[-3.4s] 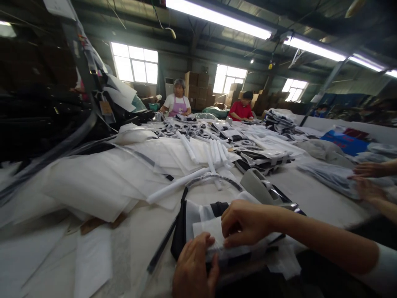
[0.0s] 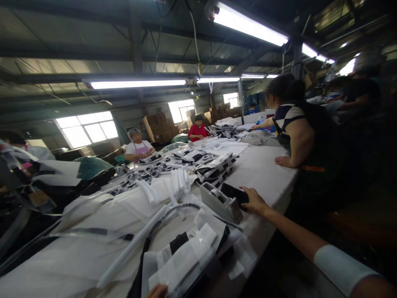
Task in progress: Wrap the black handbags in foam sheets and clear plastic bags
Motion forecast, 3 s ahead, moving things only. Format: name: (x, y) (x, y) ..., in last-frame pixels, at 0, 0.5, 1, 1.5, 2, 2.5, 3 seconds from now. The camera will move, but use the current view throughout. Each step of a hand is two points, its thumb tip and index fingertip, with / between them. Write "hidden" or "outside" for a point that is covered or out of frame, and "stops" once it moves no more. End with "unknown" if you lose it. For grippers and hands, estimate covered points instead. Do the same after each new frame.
black handbag wrapped in white foam: hidden (185, 260) (188, 258) (182, 264) (141, 276) (146, 277) (156, 274)
black smartphone: (234, 194) (223, 196) hidden hidden hidden hidden hidden
right hand: (243, 203)/(240, 187) (248, 208)/(242, 196) (221, 245)/(221, 230) (221, 245)/(217, 232) (175, 215)/(170, 213) (153, 186)/(146, 188) (108, 293)/(116, 269)

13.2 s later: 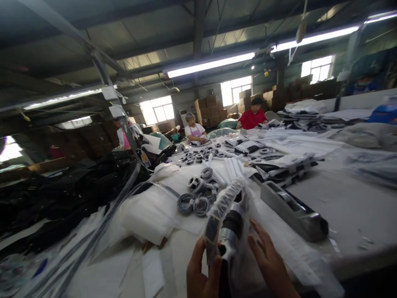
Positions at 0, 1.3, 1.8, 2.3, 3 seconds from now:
black handbag wrapped in white foam: (231, 240) hidden hidden (240, 243) (232, 260)
single coiled grey strap: hidden (211, 185) (219, 167) hidden hidden
right hand: (248, 235)/(248, 221) (212, 182)/(213, 183) (222, 162)/(222, 164) unknown

